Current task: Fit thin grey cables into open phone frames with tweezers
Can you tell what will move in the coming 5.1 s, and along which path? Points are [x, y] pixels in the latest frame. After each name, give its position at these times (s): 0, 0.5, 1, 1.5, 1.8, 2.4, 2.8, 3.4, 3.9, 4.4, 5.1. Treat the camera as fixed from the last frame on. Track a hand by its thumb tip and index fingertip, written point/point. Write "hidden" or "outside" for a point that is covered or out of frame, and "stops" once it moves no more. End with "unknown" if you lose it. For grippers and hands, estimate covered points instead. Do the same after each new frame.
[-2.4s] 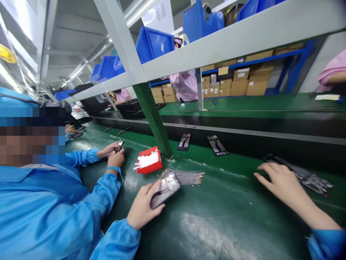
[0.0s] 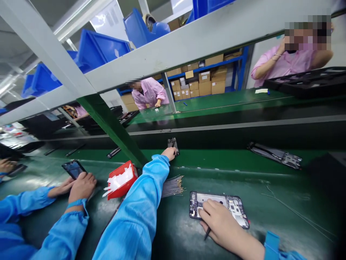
open phone frame: [218, 209] [218, 209] [225, 200] [226, 197] stops
open phone frame: hidden [176, 146] [178, 145] [206, 180] [206, 243] [212, 240] [212, 240] [212, 239] [212, 237] [211, 235] [211, 234]
black tweezers: [208, 232] [206, 231] [213, 219] [240, 190] outside outside outside outside outside hidden hidden
right hand: [204, 221]/[203, 220] [204, 221]/[202, 218] [212, 210]/[210, 210] [232, 185]/[230, 185] outside/[225, 255] [230, 259]/outside [229, 259]/outside [233, 258]/outside [235, 254]/outside [240, 259]/[235, 252] [239, 255]/[236, 254]

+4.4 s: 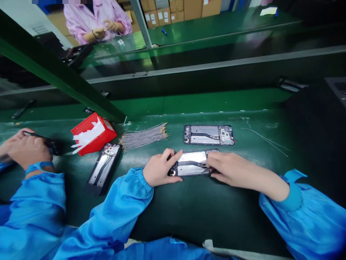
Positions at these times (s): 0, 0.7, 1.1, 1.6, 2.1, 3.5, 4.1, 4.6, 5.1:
open phone frame: [193, 163] [193, 162] [193, 162] [192, 163] [191, 163] [196, 162] [194, 161] [194, 162] [200, 160]
black tweezers: hidden hidden hidden hidden hidden [220, 159] [222, 145] [225, 127] hidden
thin grey cable: hidden hidden hidden hidden hidden hidden hidden [191, 135] [269, 124]
left hand: [182, 179]/[182, 151] [181, 177]/[182, 151] [181, 177]/[181, 151] [179, 178]/[182, 151] [178, 178]/[181, 151] [180, 177]/[182, 151] [180, 175]/[180, 151] [180, 176]/[179, 151] [207, 170]/[211, 155]
right hand: [214, 172]/[210, 169] [213, 170]/[210, 170] [213, 170]/[209, 170] [211, 169]/[206, 170] [213, 173]/[206, 172] [219, 161]/[216, 161] [214, 170]/[213, 169] [220, 129]/[215, 129] [280, 138]/[279, 133]

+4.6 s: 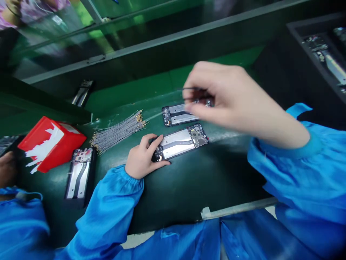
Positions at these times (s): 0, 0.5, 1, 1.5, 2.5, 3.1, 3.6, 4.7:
open phone frame: [180, 143] [185, 139] [182, 142] [190, 136] [188, 135] [188, 135] [188, 135] [182, 139]
black tweezers: [196, 92] hidden hidden hidden [177, 136] [178, 136] [175, 147] [226, 130]
thin grey cable: [165, 113] [243, 87] stops
thin grey cable: hidden hidden hidden hidden [162, 144] [162, 144] [162, 145] [187, 148]
left hand: [168, 161]/[161, 136] [192, 147]/[194, 131] [144, 124]/[144, 122] [148, 118]/[149, 120] [161, 147]/[162, 148] [162, 148]/[162, 151] [163, 149]/[162, 152] [163, 162]/[162, 158]
right hand: [190, 95]/[187, 99] [254, 98]/[253, 94] [167, 165]/[158, 143] [174, 154]/[171, 136] [173, 141]/[169, 140] [173, 141]/[169, 140] [172, 148]/[166, 149] [217, 135]/[214, 134]

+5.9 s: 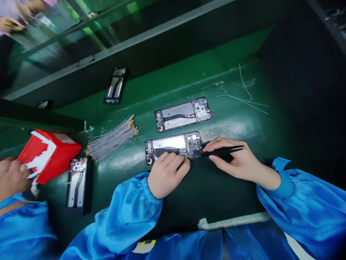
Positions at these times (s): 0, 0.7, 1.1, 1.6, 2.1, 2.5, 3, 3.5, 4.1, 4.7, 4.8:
black tweezers: [223, 150] [219, 157] [205, 149] [202, 151] [200, 149] [199, 150] [198, 148] [197, 148] [195, 146] [190, 143] [186, 140]
thin grey cable: [187, 157] [189, 157] [190, 155] [189, 157] [187, 160] [186, 160] [182, 160] [180, 160] [180, 161] stops
left hand: [185, 163]/[187, 161] [190, 159]/[190, 160] [191, 155]/[188, 158] [191, 156]/[191, 153] [189, 168]/[196, 162] [189, 167]/[195, 161] [178, 162]/[190, 161] [179, 165]/[189, 162] [177, 165]/[184, 162] [176, 165]/[184, 166] [177, 166]/[184, 165]
right hand: [212, 157]/[206, 152] [210, 162]/[205, 161] [201, 153]/[186, 139] [200, 154]/[186, 138] [200, 154]/[184, 136] [200, 154]/[184, 138] [198, 155]/[185, 136] [197, 156]/[185, 137] [193, 156]/[187, 139] [190, 156]/[189, 139] [190, 154]/[189, 139]

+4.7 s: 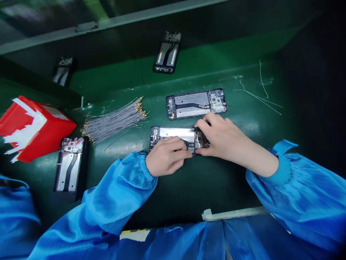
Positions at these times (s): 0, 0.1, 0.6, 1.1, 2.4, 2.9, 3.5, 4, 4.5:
open phone frame: [180, 140] [179, 139] [178, 140] [177, 140] [241, 8] outside stops
open phone frame: [167, 52] [167, 52] [167, 52] [167, 52] [167, 52] [196, 6] hidden hidden hidden
black tweezers: [199, 134] [195, 132] [193, 134] [191, 134] hidden hidden hidden hidden hidden
left hand: [185, 155]/[192, 157] [186, 156]/[192, 156] [186, 151]/[188, 152] [187, 152]/[187, 155] [151, 121]/[149, 107] [142, 116]/[145, 117] [145, 118]/[147, 116] [149, 122]/[150, 119] [152, 124]/[152, 120]
right hand: [198, 148]/[199, 130] [198, 146]/[199, 131] [196, 148]/[193, 132] [195, 147]/[195, 135] [235, 43]/[249, 24] [189, 70]/[192, 58] [235, 15]/outside unknown

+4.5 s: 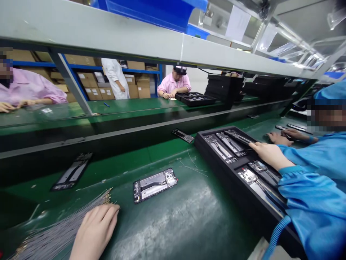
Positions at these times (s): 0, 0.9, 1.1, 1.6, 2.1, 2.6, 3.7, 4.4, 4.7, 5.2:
open phone frame: [155, 185] [155, 185] [155, 185] [155, 185] [155, 185] [155, 185] [157, 200] [145, 206] stops
black tweezers: hidden [145, 184] [149, 189] [150, 196] [150, 198] [150, 198] [191, 181] [183, 200] stops
thin grey cable: hidden [134, 218] [134, 213] [133, 215] [134, 216] [134, 216] [164, 209] [161, 213] stops
left hand: [116, 215]/[118, 211] [135, 219]/[140, 218] [132, 216]/[136, 217] [133, 217]/[132, 223] [133, 217]/[132, 222] [133, 217]/[132, 223] [136, 232]/[137, 237] [160, 217]/[160, 220] stops

